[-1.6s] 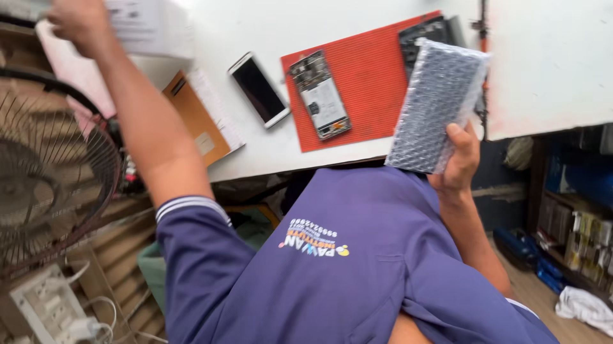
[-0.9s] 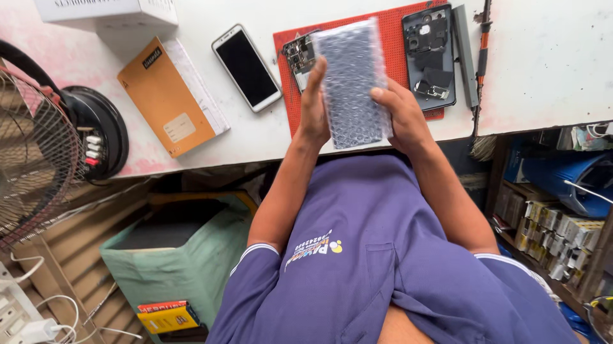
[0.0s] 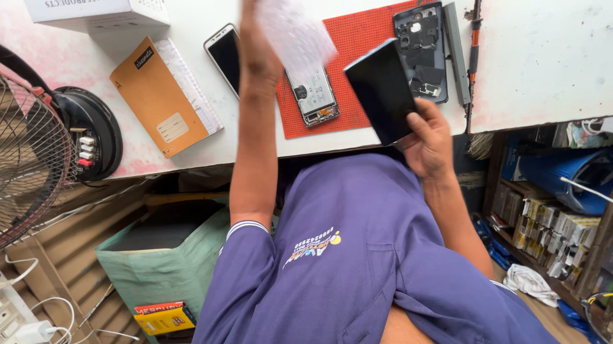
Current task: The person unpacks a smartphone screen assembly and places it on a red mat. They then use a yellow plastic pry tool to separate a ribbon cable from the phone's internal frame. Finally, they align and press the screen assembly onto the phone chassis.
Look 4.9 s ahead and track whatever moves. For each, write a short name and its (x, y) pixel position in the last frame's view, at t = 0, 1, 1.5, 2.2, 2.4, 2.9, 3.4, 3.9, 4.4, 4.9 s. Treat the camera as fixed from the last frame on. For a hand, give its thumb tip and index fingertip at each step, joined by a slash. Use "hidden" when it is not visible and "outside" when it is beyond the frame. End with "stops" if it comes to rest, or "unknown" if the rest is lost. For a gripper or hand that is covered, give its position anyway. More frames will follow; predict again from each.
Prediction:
bubble wrap sleeve: (295, 34) (368, 30) (368, 30) (368, 30) (368, 30) (368, 30) (362, 6) (147, 80) (127, 72) (107, 65)
phone screen assembly: (383, 92) (393, 109) (381, 95) (396, 80) (382, 82) (328, 96) (295, 116) (221, 144) (219, 163) (217, 156)
yellow tape strip: hidden hidden (339, 107) (346, 93) (338, 87) (301, 75) (278, 90) (193, 126) (192, 151) (190, 142)
left hand: outside (342, 42)/(361, 48) (361, 143)/(345, 96) (349, 131)/(330, 88) (340, 121)/(308, 64) (311, 91)/(300, 65) (280, 103)/(280, 87) (205, 139)/(197, 124) (201, 161)/(195, 148) (198, 152)/(194, 139)
right hand: (410, 116)/(408, 99) (434, 119)/(436, 112) (414, 93)/(403, 96) (424, 93)/(421, 100) (406, 102)/(405, 106) (363, 138)/(363, 91) (386, 2)/outside (168, 62)/(151, 40) unknown

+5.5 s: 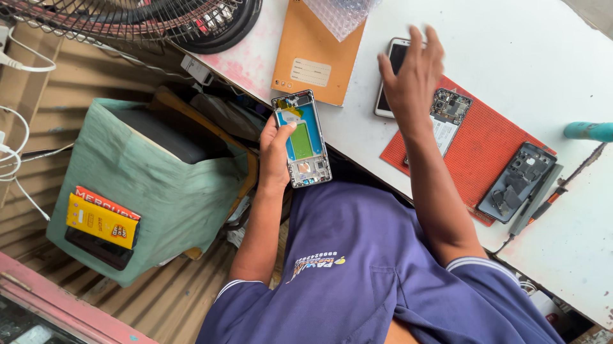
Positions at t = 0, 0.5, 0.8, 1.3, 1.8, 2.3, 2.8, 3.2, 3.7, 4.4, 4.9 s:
phone screen assembly: (301, 139) (299, 137) (297, 140) (401, 162) (440, 171) (439, 168) (439, 165) (437, 161) (441, 162) (447, 158) (447, 156)
white smartphone: (391, 76) (364, 38) (334, 29) (345, 42) stops
yellow tape strip: (292, 111) (291, 108) (287, 112) (412, 139) hidden hidden hidden hidden hidden hidden hidden
left hand: (292, 124)/(296, 110) (289, 121)/(293, 107) (290, 124)/(292, 106) (404, 150)/(411, 140) (438, 171)/(449, 152) (435, 174)/(450, 153) (433, 172)/(447, 154) (431, 170)/(446, 151) (432, 172)/(450, 151) (432, 168)/(453, 147) (431, 167)/(451, 145)
right hand: (371, 57)/(405, 22) (342, 49)/(377, 0) (323, 49)/(349, 7) (446, 163)/(461, 146) (452, 166)/(469, 158) (449, 164)/(457, 162) (448, 166)/(457, 164) (444, 165)/(458, 158) (444, 163)/(456, 161) (448, 157)/(456, 158) (447, 155)/(453, 158)

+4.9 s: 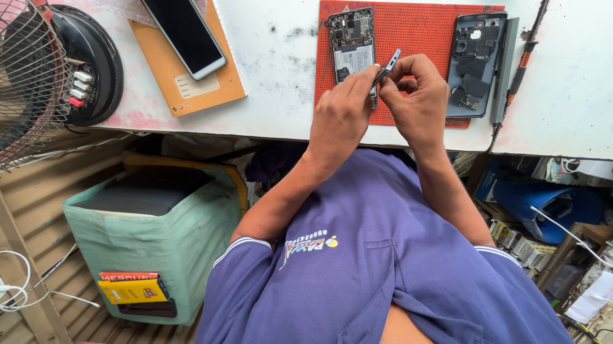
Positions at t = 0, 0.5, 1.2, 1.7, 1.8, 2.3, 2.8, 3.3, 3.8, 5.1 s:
phone screen assembly: (381, 76) (376, 74) (368, 146) (363, 150) (362, 151) (359, 152) (365, 150) (364, 149) (366, 148) (360, 150)
yellow tape strip: hidden hidden (367, 119) (364, 125) (363, 127) (360, 129) (365, 125) (365, 124) (366, 123) (360, 129)
left hand: (372, 97)/(376, 65) (368, 91)/(371, 62) (351, 121)/(361, 102) (335, 125)/(352, 115) (335, 127)/(353, 118) (340, 133)/(354, 124) (352, 127)/(353, 117) (346, 127)/(356, 117) (344, 127)/(358, 112) (348, 133)/(359, 123)
right hand: (382, 76)/(391, 74) (383, 73)/(389, 70) (386, 144)/(403, 97) (383, 146)/(397, 101) (382, 147)/(396, 102) (379, 150)/(390, 104) (382, 148)/(396, 103) (381, 145)/(395, 100) (380, 144)/(395, 98) (377, 146)/(389, 101)

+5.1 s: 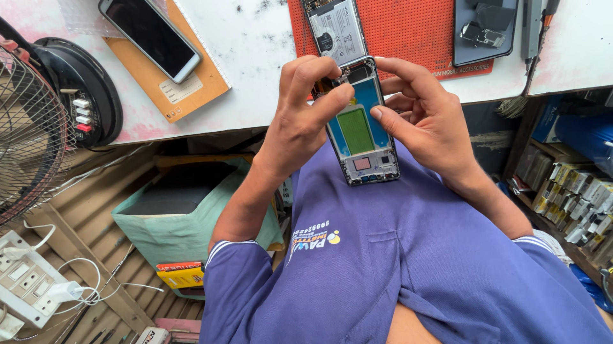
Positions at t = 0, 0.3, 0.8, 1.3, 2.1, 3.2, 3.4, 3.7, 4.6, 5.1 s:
phone screen assembly: (356, 122) (357, 122) (357, 123) (362, 121) (372, 117) (389, 111) stops
yellow tape strip: (352, 99) (352, 101) (345, 105) (355, 94) (372, 73) (383, 58) (384, 57) (394, 57) (397, 63) (396, 73)
left hand: (341, 105)/(348, 93) (340, 105)/(346, 94) (334, 106)/(342, 94) (345, 91)/(346, 85) (359, 80)/(361, 41) (378, 74)/(382, 34) (379, 71)/(384, 32) (377, 73)/(382, 36) (373, 69)/(379, 35) (375, 67)/(381, 36)
right hand: (376, 114)/(380, 59) (375, 115)/(381, 60) (377, 113)/(382, 57) (370, 102)/(366, 85) (381, 73)/(387, 63) (405, 65)/(390, 66) (404, 59)/(394, 54) (413, 66)/(414, 45) (406, 70)/(414, 60) (407, 71)/(404, 58)

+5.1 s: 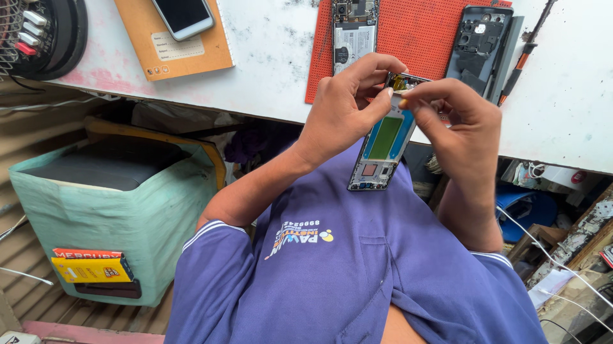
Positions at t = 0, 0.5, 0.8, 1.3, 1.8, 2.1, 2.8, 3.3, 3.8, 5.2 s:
yellow tape strip: (403, 102) (417, 86) (418, 83) (422, 102) (423, 88) stops
left hand: (388, 91)/(401, 67) (395, 92)/(407, 69) (400, 92)/(411, 66) (399, 93)/(411, 69) (401, 93)/(413, 70) (400, 94)/(412, 72) (395, 97)/(407, 75) (397, 97)/(408, 76) stops
right hand: (413, 103)/(414, 91) (420, 91)/(418, 77) (419, 82)/(421, 75) (410, 100)/(417, 86) (415, 87)/(419, 81) (411, 88)/(420, 83) stops

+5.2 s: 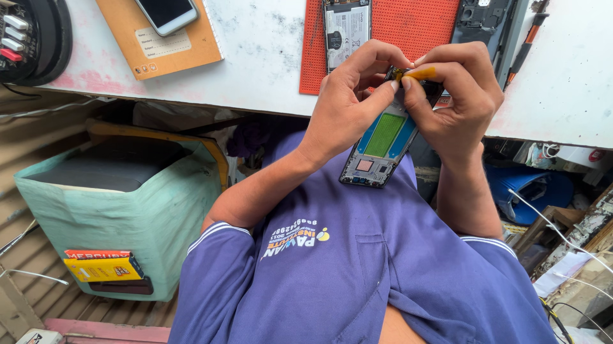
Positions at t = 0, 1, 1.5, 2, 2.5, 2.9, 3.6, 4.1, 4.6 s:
yellow tape strip: (421, 73) (429, 72) (429, 71) (429, 72) (432, 72) (433, 72) stops

